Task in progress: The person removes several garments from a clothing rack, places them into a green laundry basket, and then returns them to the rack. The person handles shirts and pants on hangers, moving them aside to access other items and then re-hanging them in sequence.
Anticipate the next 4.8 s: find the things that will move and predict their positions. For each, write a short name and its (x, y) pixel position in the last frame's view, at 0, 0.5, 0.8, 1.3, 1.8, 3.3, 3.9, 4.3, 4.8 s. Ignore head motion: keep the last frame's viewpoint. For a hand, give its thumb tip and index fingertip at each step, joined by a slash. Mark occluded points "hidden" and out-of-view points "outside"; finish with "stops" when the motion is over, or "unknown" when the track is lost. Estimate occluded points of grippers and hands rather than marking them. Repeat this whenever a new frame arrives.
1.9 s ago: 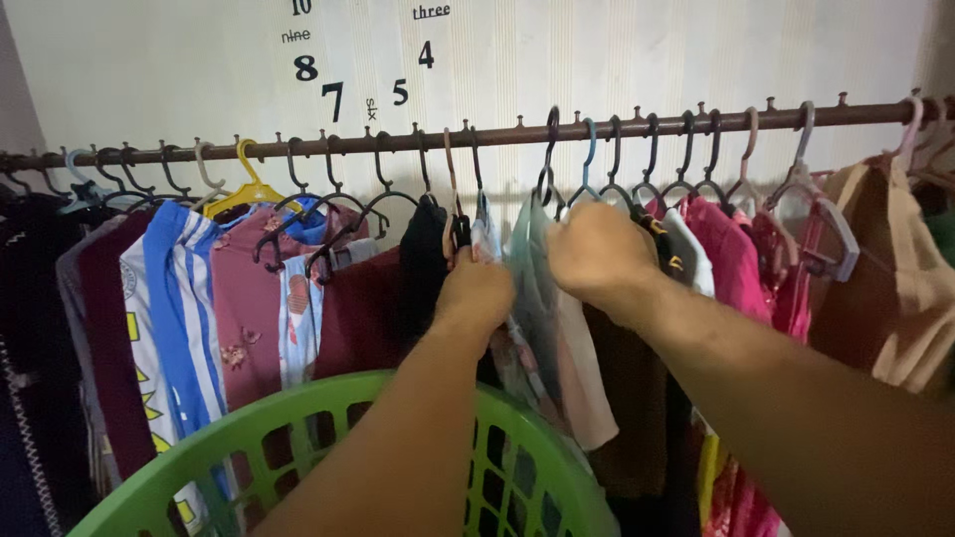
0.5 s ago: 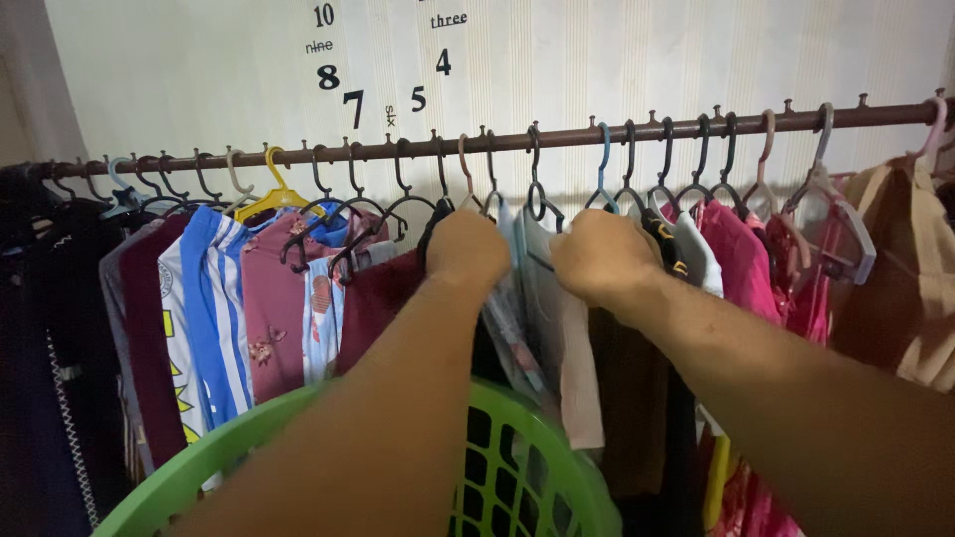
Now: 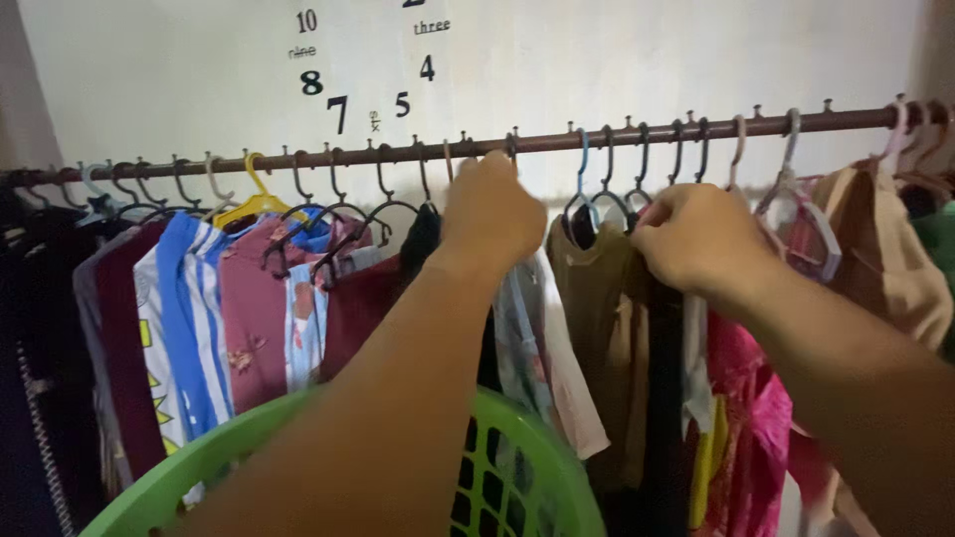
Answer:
brown shirt on blue hanger: (600, 343) (597, 361) (591, 359) (594, 344) (569, 361) (563, 247) stops
black shirt with yellow print: (664, 373) (660, 369) (652, 366) (654, 366) (626, 360) (578, 359) (624, 404) stops
white shirt on black hanger: (697, 358) (697, 358) (697, 358) (697, 358) (697, 358) (697, 358) (697, 358) (663, 346) (660, 349)
left hand: (522, 201)/(504, 184) (621, 234)/(608, 258) (602, 247)/(586, 255) (612, 209)/(589, 220) (563, 235)/(549, 239) (529, 239)/(525, 245) (585, 202)/(569, 208) (648, 231)/(635, 240) (653, 246)/(639, 255)
right hand: (641, 234)/(649, 228) (643, 246)/(661, 230) (644, 255)/(665, 240) (641, 235)/(664, 228) (642, 219)/(660, 216) (577, 229)/(596, 231) (645, 189)/(658, 191) (692, 227)/(684, 218) (700, 233)/(700, 224)

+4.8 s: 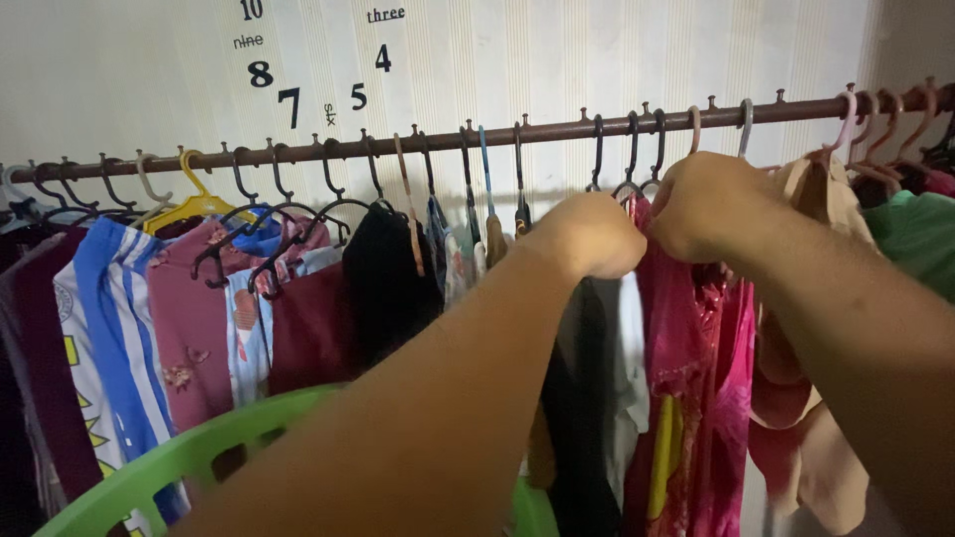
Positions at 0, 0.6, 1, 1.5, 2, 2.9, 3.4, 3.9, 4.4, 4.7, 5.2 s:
white shirt on black hanger: (624, 351) (618, 358) (614, 349) (585, 352) (604, 389) stops
pink T-shirt on black hanger: (671, 328) (671, 328) (671, 328) (671, 328) (637, 327) (621, 310) (617, 319) (640, 331) stops
red patterned and yellow garment: (670, 445) (670, 445) (670, 445) (670, 445) (670, 445) (670, 445) (670, 445) (670, 445) (658, 391) (643, 384) (649, 364)
left hand: (616, 244)/(602, 252) (623, 251)/(610, 255) (615, 221)/(611, 226) (576, 249)/(575, 243) (577, 254)/(573, 240) (582, 221)/(569, 217) (580, 228)/(575, 228) (630, 205)/(615, 200) (667, 221)/(670, 221) (638, 233)/(641, 232) (654, 223)/(648, 219)
right hand: (662, 230)/(662, 220) (667, 240)/(682, 231) (651, 235)/(696, 249) (639, 243)/(690, 252) (641, 233)/(688, 251) (613, 196)/(643, 197) (616, 221)/(639, 221) (682, 202)/(701, 194) (723, 238)/(736, 229) (729, 234)/(736, 230) (726, 228)/(735, 225)

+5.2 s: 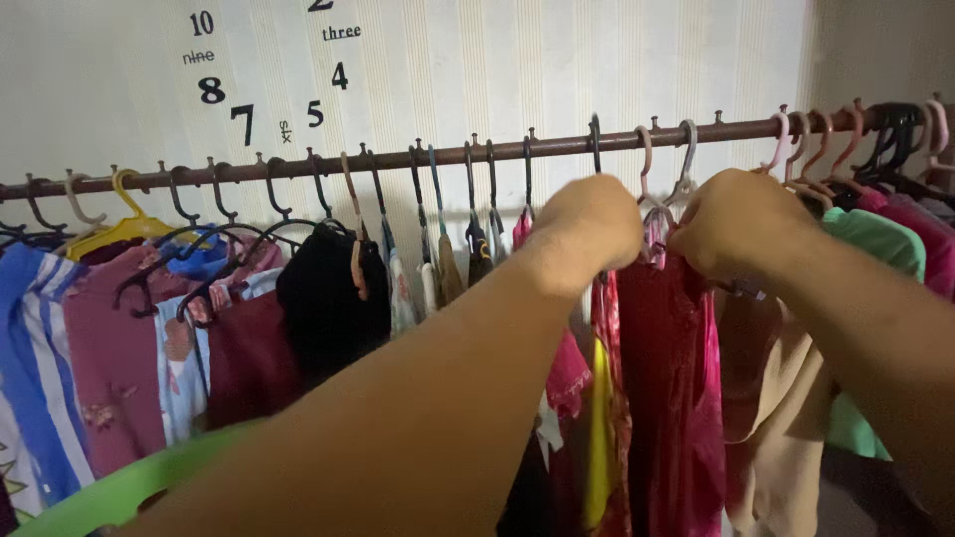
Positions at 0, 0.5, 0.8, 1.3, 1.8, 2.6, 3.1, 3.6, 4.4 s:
red patterned and yellow garment: (606, 388) (615, 410) (605, 428) (667, 291) stops
red sequined dress on pink hanger: (661, 373) (661, 373) (661, 373) (639, 364) (604, 362) (658, 288) stops
pink camisole on gray hanger: (709, 388) (709, 388) (709, 388) (709, 388) (709, 388) (709, 388) (703, 391) (675, 376) (692, 265)
left hand: (611, 241)/(606, 237) (616, 218)/(616, 217) (592, 232)/(584, 239) (573, 234)/(572, 237) (548, 247)/(551, 250) (554, 240)/(554, 238) (624, 230)/(601, 224) (621, 233)/(592, 228) (681, 200)/(637, 201)
right hand: (680, 245)/(689, 242) (674, 240)/(709, 238) (675, 243)/(724, 253) (674, 216)/(696, 210) (622, 219)/(645, 210) (633, 213)/(667, 217) (722, 240)/(738, 235) (690, 204)/(694, 194) (697, 196)/(701, 221)

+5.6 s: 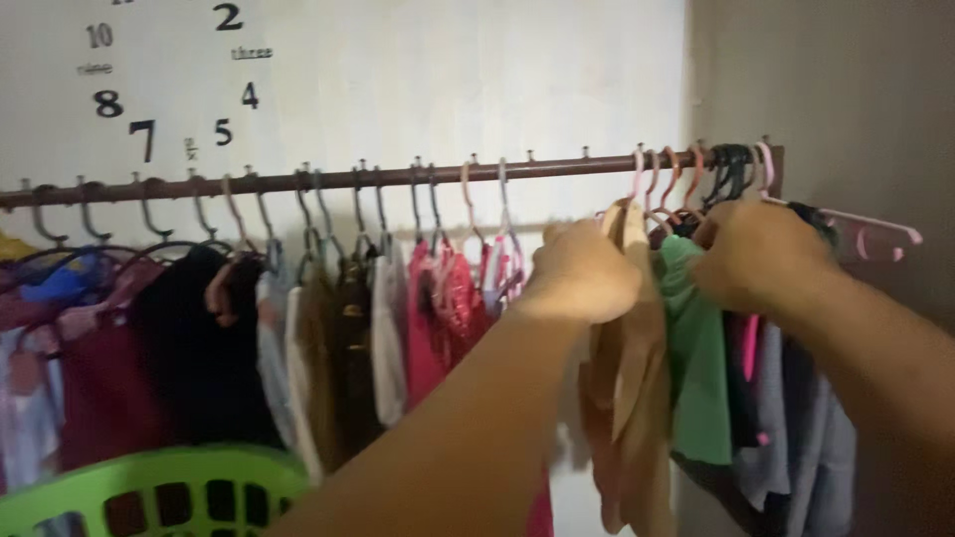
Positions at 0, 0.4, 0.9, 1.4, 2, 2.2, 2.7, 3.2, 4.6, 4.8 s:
beige garment on pink hanger: (627, 373) (625, 362) (643, 370) (661, 353) (672, 366) (670, 372) (663, 378) (655, 378) (646, 390) (646, 390)
left hand: (637, 234)/(594, 238) (631, 288)/(616, 287) (640, 293)/(637, 299) (685, 235)/(672, 248) (691, 248)/(683, 264) (679, 264)/(673, 282) (635, 313)/(642, 295) (620, 320)/(625, 305) (551, 221)/(524, 221) (497, 234)/(482, 242)
right hand: (699, 267)/(705, 243) (706, 265)/(714, 250) (730, 264)/(744, 256) (730, 265)/(745, 252) (726, 264)/(740, 255) (730, 264)/(741, 254) (725, 270)/(732, 255) (711, 283)/(722, 270) (644, 249)/(652, 238) (554, 267)/(565, 272)

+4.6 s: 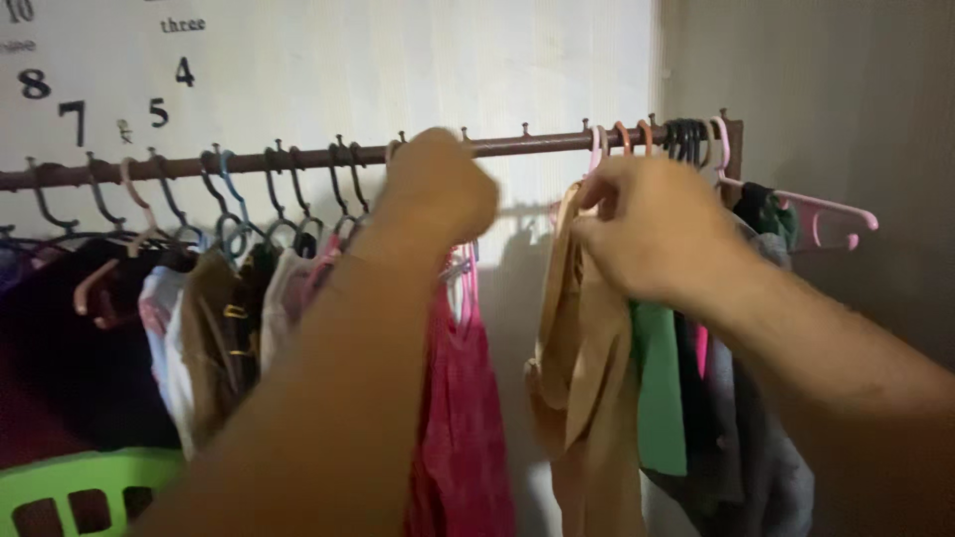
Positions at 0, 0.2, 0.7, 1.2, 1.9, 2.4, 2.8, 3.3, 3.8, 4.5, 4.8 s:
red patterned and yellow garment: (362, 326) (362, 326) (362, 326) (362, 326) (362, 326) (362, 326) (362, 326) (362, 326) (362, 326) (372, 402) (370, 400)
red sequined dress on pink hanger: (408, 313) (408, 313) (408, 313) (363, 386) (394, 384) (401, 380) (415, 359) (469, 376) (458, 391) stops
pink camisole on gray hanger: (460, 403) (460, 403) (432, 404) (460, 381) (519, 398) (509, 398) (491, 416) stops
left hand: (484, 200)/(459, 201) (427, 215)/(413, 225) (406, 214)/(398, 219) (392, 242)/(375, 244) (404, 250)/(394, 254) (394, 251)/(395, 246) (419, 232)/(421, 225) (483, 242)/(478, 248) (422, 199)/(407, 223) (358, 260)/(342, 253) (377, 240)/(368, 233)
right hand: (577, 228)/(589, 216) (475, 251)/(494, 256) (444, 253)/(462, 270) (511, 200)/(524, 223) (568, 244)/(587, 239) (548, 256)/(585, 235) (550, 257)/(581, 235) (545, 260)/(578, 236) (548, 237)/(575, 213) (536, 260)/(556, 233) (534, 264)/(553, 230)

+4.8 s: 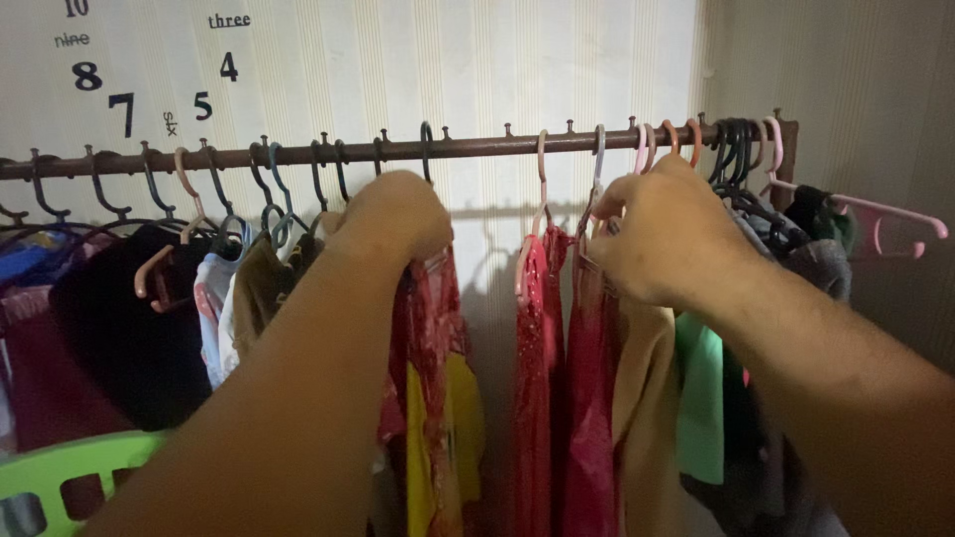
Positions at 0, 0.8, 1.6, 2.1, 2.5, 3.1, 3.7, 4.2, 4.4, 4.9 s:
black shirt with yellow print: (294, 273) (294, 273) (294, 273) (294, 273) (294, 273) (294, 273) (294, 273) (294, 273) (294, 273) outside
pink T-shirt on black hanger: (392, 395) (392, 395) (395, 369) (389, 368) (379, 346) (399, 360) (427, 363) (413, 398) (418, 405) (418, 405)
red patterned and yellow garment: (439, 380) (481, 383) (470, 405) stops
left hand: (427, 227)/(416, 221) (471, 232)/(463, 235) (391, 259)/(383, 256) (386, 247)/(376, 250) (362, 224)/(355, 223) (393, 233)/(384, 237) (451, 237)/(437, 243) (432, 246)/(422, 251) (393, 248)/(388, 241) (295, 305)/(311, 286)
right hand: (592, 252)/(609, 219) (594, 264)/(601, 249) (589, 251)/(603, 219) (566, 255)/(576, 224) (558, 253)/(562, 219) (533, 245)/(539, 214) (483, 245)/(490, 218) (476, 247)/(484, 211) (460, 262)/(467, 223) (385, 285)/(381, 246)

